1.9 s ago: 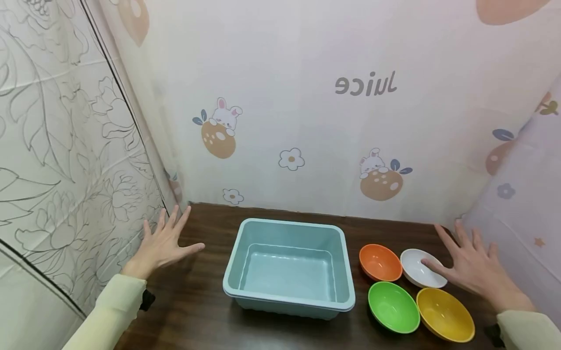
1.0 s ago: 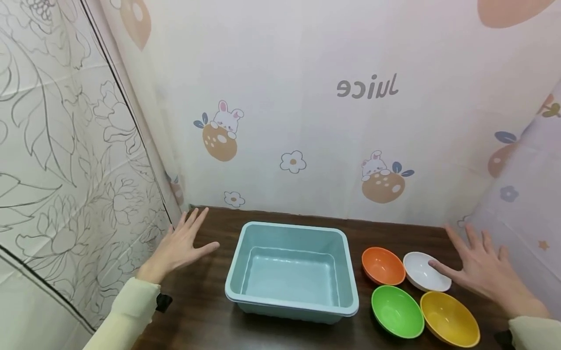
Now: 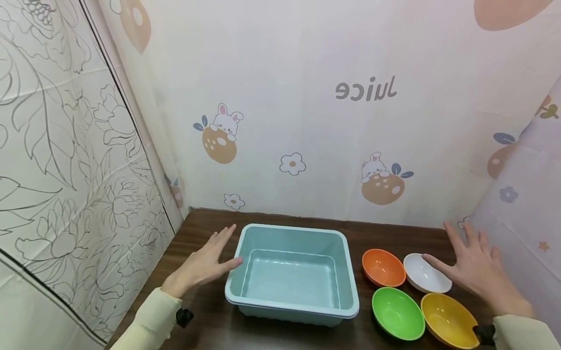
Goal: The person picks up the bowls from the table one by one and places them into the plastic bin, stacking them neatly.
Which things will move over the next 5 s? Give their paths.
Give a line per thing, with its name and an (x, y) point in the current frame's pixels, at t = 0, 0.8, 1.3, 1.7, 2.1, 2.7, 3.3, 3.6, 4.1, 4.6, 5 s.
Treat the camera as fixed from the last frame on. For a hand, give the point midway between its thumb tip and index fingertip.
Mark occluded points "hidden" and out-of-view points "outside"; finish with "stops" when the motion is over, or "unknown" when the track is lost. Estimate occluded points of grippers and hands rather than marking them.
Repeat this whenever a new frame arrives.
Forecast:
left hand: (245, 243) (257, 257) unknown
right hand: (446, 238) (441, 236) (433, 236) (426, 243) (426, 246) (425, 253) (419, 260) (419, 263) (420, 266) (420, 271) (419, 271)

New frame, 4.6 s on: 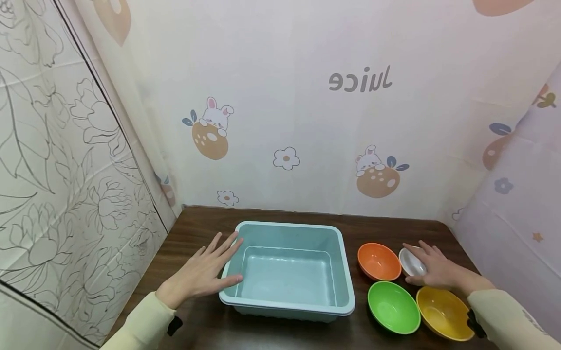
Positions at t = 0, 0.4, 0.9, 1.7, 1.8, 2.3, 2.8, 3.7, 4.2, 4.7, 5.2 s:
small white bowl: (421, 265) (421, 265) (421, 265) (426, 266) (426, 265) (429, 259) (428, 248) (421, 224) (409, 217) (398, 216) (389, 219)
right hand: (416, 265) (415, 265) (413, 267) (420, 270) (422, 269) (424, 261) (421, 254) (413, 230) (400, 225) (389, 224) (380, 228)

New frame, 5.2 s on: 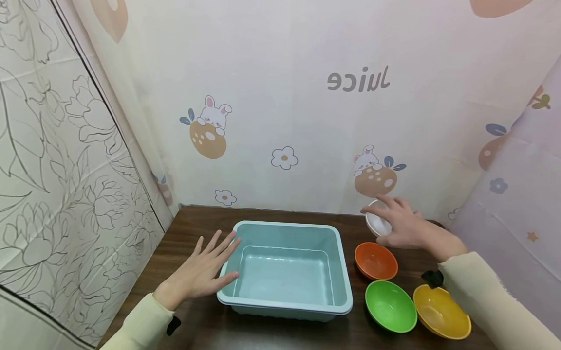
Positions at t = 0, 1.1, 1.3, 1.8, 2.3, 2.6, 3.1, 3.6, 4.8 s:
small white bowl: (387, 219) (361, 218) (356, 217) (342, 220) (328, 222) (317, 224) (302, 228) (286, 236) (279, 244)
right hand: (378, 228) (354, 227) (349, 226) (336, 229) (323, 233) (312, 236) (297, 241) (281, 250) (272, 258)

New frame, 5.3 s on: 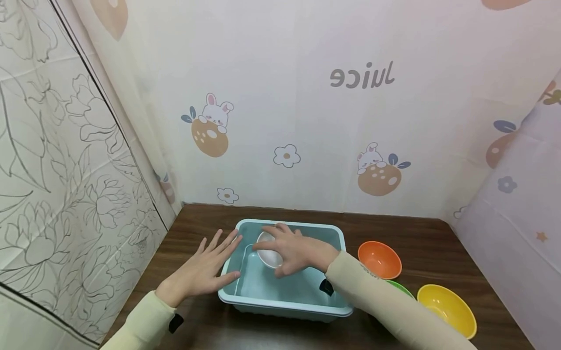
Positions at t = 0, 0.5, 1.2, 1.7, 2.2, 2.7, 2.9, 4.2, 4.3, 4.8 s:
small white bowl: (277, 248) (276, 253) (271, 260) (271, 262) stops
right hand: (270, 262) (269, 268) (263, 276) (263, 279) (263, 282) (264, 282) (263, 282) (262, 286) (261, 287) (270, 289)

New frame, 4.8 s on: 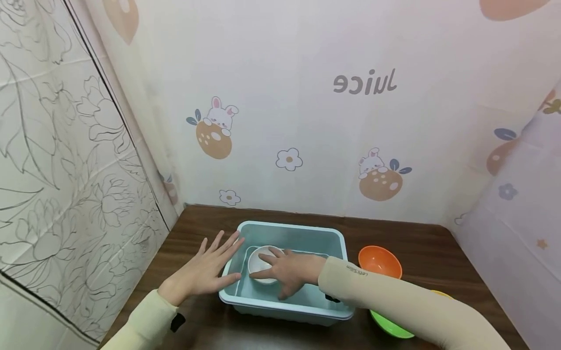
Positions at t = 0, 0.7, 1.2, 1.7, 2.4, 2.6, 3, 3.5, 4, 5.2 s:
right hand: (271, 291) (276, 278) (287, 265) (305, 248) (344, 226) (355, 223) (368, 229) (363, 247) (362, 257) (366, 270)

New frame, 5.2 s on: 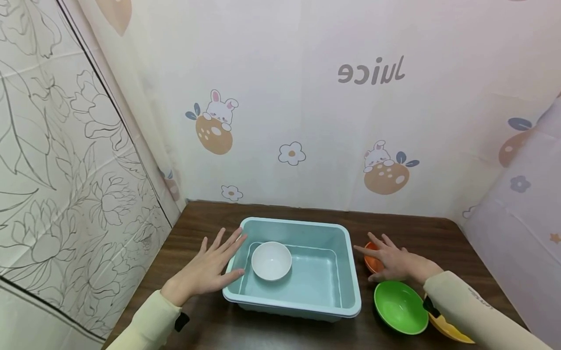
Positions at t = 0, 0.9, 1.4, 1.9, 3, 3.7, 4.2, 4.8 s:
small orange bowl: (385, 261) (385, 261) (383, 259) (382, 258) (383, 255) (389, 245) (390, 239) (389, 229)
right hand: (372, 266) (371, 264) (371, 267) (372, 267) (375, 264) (379, 254) (382, 248) (381, 239)

